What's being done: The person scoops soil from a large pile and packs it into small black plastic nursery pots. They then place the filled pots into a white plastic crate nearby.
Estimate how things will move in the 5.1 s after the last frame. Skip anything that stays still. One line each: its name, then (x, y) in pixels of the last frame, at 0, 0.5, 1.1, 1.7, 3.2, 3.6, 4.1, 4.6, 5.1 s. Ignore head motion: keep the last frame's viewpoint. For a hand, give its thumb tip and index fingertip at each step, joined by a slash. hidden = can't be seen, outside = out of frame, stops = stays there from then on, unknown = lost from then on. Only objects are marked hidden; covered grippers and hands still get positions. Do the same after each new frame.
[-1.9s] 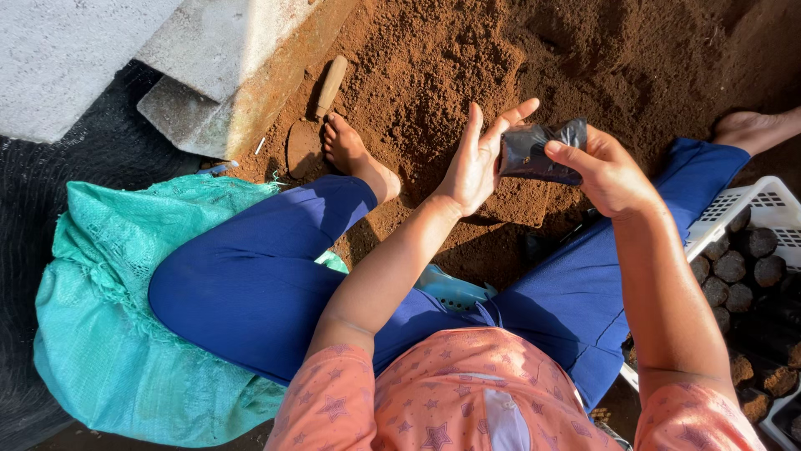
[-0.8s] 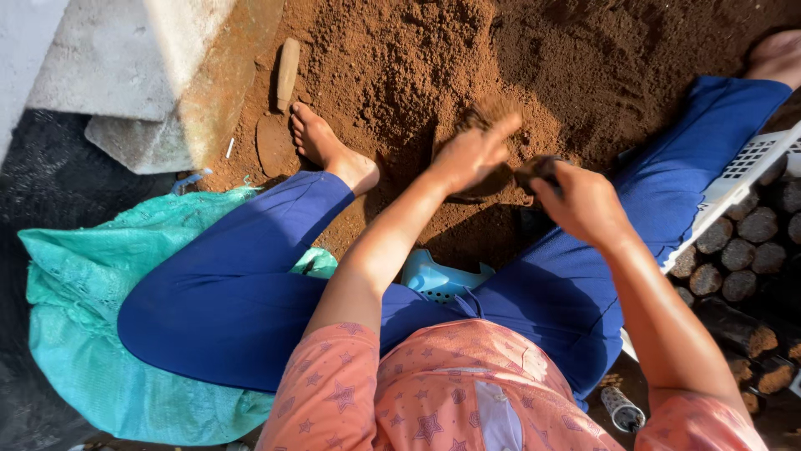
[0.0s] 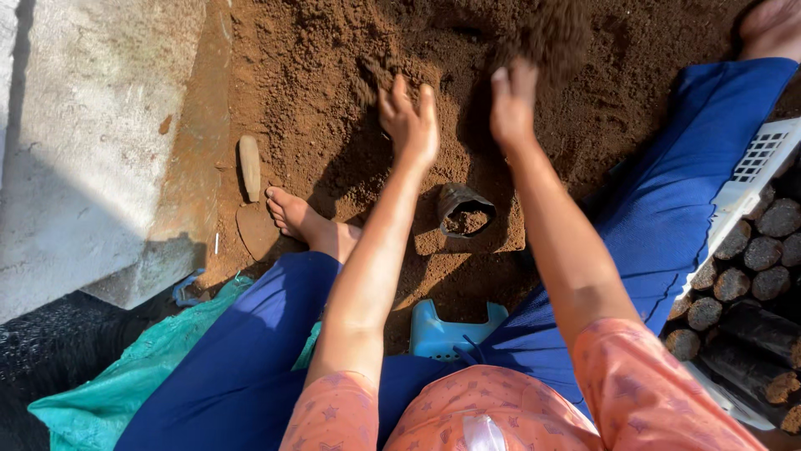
black plastic nursery pot: (466, 213) (466, 213) (455, 194) (456, 197) (447, 200) (448, 201) (451, 196) (454, 219) (438, 212)
left hand: (422, 87)/(398, 77) (473, 206)/(468, 206) (436, 221)/(429, 211) (435, 230)/(441, 207) (450, 226)/(444, 247) (438, 218)/(435, 230) (434, 214)/(426, 229) (427, 230)/(426, 237) (394, 190)/(399, 200)
right hand: (498, 69)/(511, 51) (552, 128)/(525, 120) (478, 164)/(474, 165) (476, 235)/(465, 211) (480, 256)/(471, 224) (469, 250)/(462, 217) (465, 214)/(485, 203) (481, 221)/(499, 236) (492, 135)/(511, 145)

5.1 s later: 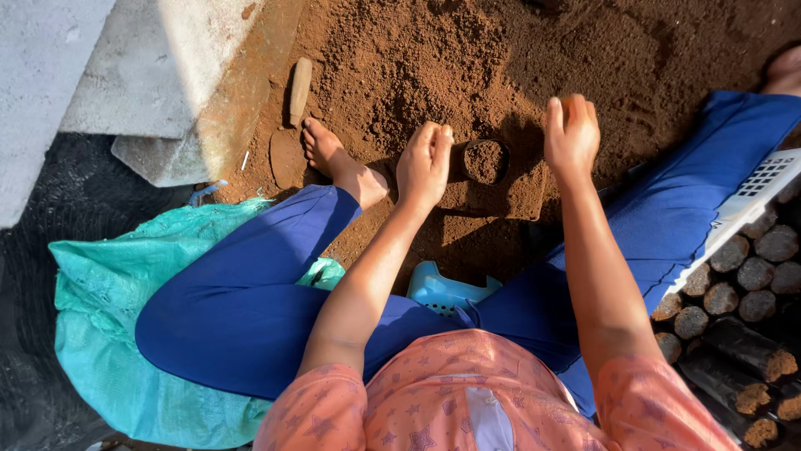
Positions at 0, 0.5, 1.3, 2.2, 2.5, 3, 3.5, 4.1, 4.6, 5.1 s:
black plastic nursery pot: (483, 163) (491, 164) (457, 175) (488, 173) (485, 170) (479, 182) (481, 188) (533, 203) outside outside
left hand: (446, 131)/(445, 145) (485, 161)/(484, 151) (429, 154)/(427, 141) (463, 176)/(456, 186) (461, 174)/(455, 189) (454, 173)/(455, 190) (468, 184)/(454, 192) (506, 202)/(489, 207) (492, 178)/(488, 194) (490, 174)/(486, 187)
right hand: (549, 99)/(563, 115) (547, 68)/(537, 73) (477, 162)/(482, 175) (512, 170)/(526, 191) (508, 174)/(516, 191) (516, 173)/(501, 141) (506, 182)/(516, 189) (555, 208)/(567, 214) outside outside

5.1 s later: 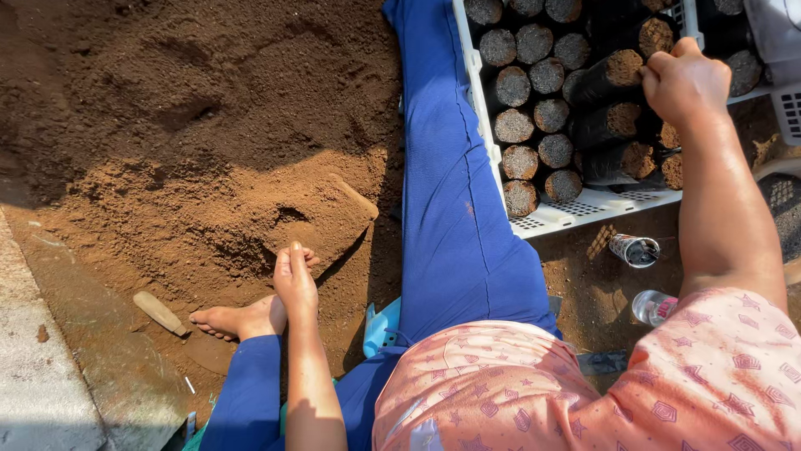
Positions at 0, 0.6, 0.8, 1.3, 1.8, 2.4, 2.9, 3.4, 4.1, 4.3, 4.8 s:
black plastic nursery pot: (606, 78) (594, 102) hidden hidden hidden hidden hidden hidden hidden hidden hidden
black plastic nursery pot: hidden hidden hidden hidden hidden (336, 189) (276, 240) (265, 267) (263, 268) (247, 257) (241, 280)
left hand: (295, 245)/(306, 252) (301, 250)/(312, 257) (295, 251)/(305, 256) (297, 250)/(303, 260) (303, 254)/(306, 255) (300, 240)/(289, 234) (272, 255)/(274, 249) (239, 280)/(275, 246) (249, 273)/(251, 272) (234, 276)/(234, 285) (246, 282)/(212, 307)
right hand: (654, 78)/(659, 78) (574, 115)/(582, 88) (587, 117)/(574, 95) (394, 99)/(406, 97) (379, 133)/(381, 122) (335, 167)/(335, 162) (287, 218)/(288, 213) (285, 272)/(288, 244) (244, 252)/(259, 256) (262, 257)/(280, 250) (255, 265)/(246, 252)

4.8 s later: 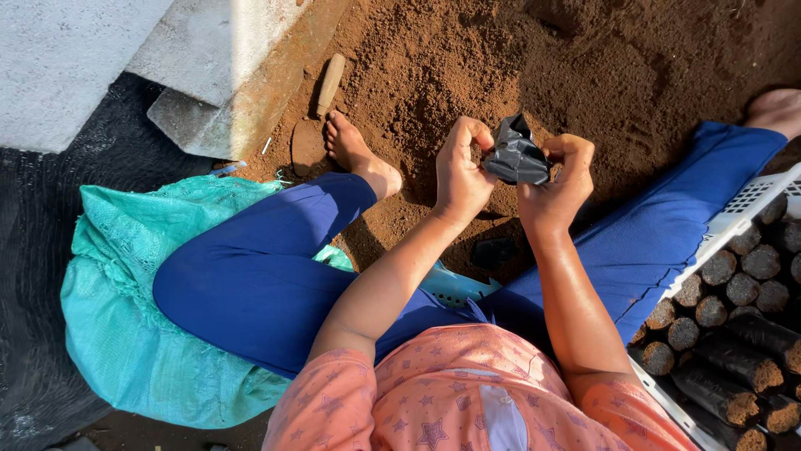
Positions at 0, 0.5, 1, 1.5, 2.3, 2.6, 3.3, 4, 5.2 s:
black plastic nursery pot: (516, 153) (512, 153) (509, 154) (507, 152) (516, 137) (513, 134) (513, 140) (506, 131) (485, 91)
left hand: (507, 158)/(487, 142) (488, 154)/(475, 163) (489, 152)/(477, 158) (499, 147)/(494, 144) (498, 138)/(484, 138) (496, 141)/(478, 137) (494, 140)/(476, 145) (483, 140)/(472, 136) (467, 97)/(478, 76)
right hand: (528, 157)/(555, 146) (523, 154)/(546, 161) (521, 151)/(543, 165) (514, 168)/(528, 155) (538, 143)/(556, 141) (533, 137)/(554, 143) (526, 136)/(551, 143) (522, 134)/(536, 139) (594, 48)/(582, 63)

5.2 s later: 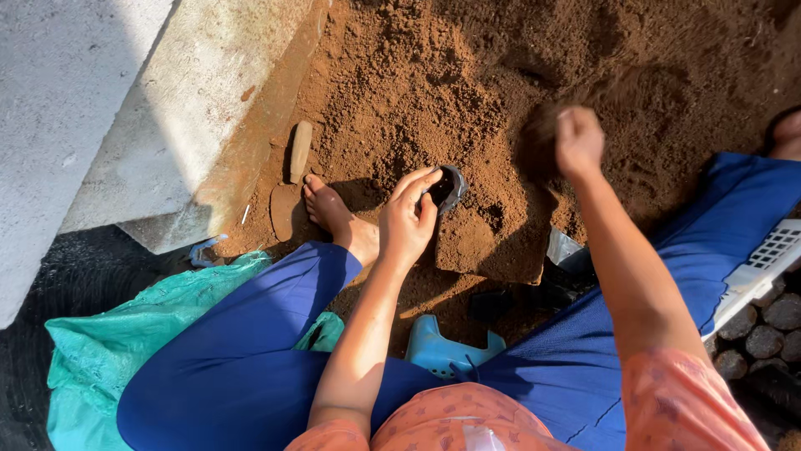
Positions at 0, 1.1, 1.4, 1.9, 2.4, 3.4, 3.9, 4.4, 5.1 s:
black plastic nursery pot: (446, 189) (435, 172) (433, 175) (448, 161) (456, 181) (482, 206) (490, 196) (481, 224) (476, 216)
left hand: (427, 197)/(436, 174) (418, 177)/(426, 155) (417, 181)/(426, 158) (432, 178)/(435, 149) (444, 203)/(452, 160) (469, 209)/(478, 180) (467, 218)/(469, 188) (474, 194)/(470, 180) (469, 206)/(463, 212)
right hand: (572, 109)/(562, 121) (566, 134)/(548, 143) (525, 89)/(532, 105) (521, 103)/(517, 108) (507, 139)/(504, 116) (520, 144)/(509, 148) (506, 169)/(496, 178) (476, 247)/(482, 233) (463, 234)/(476, 218)

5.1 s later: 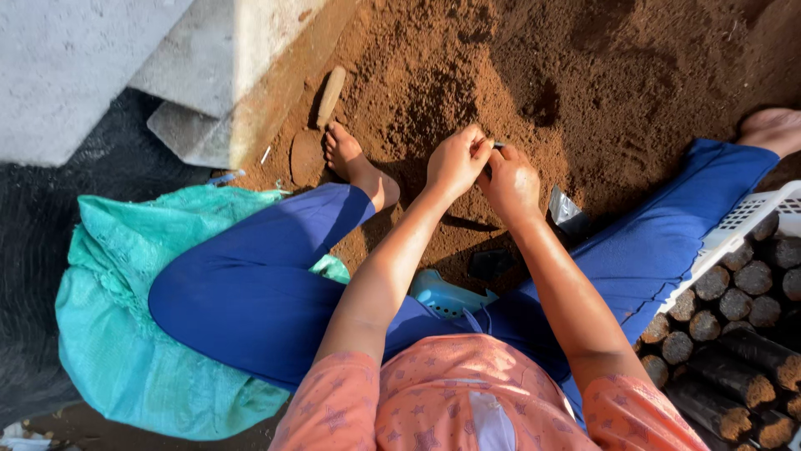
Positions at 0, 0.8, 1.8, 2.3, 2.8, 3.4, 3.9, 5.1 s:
black plastic nursery pot: (493, 153) (509, 159) (540, 152) (546, 152) (552, 149) (545, 147) (603, 178) (506, 190)
left hand: (488, 142)/(480, 150) (459, 130)/(503, 138) (458, 122)/(523, 132) (473, 133)/(519, 119) (466, 123)/(534, 137) (467, 129)/(517, 115) (552, 223)/(563, 207) (438, 74)/(461, 77)
right hand: (479, 170)/(492, 155) (520, 157)/(516, 155) (565, 150)/(553, 146) (552, 153)/(551, 154) (543, 164)/(545, 153) (555, 147)/(554, 149) (619, 172)/(633, 181) (592, 96)/(576, 93)

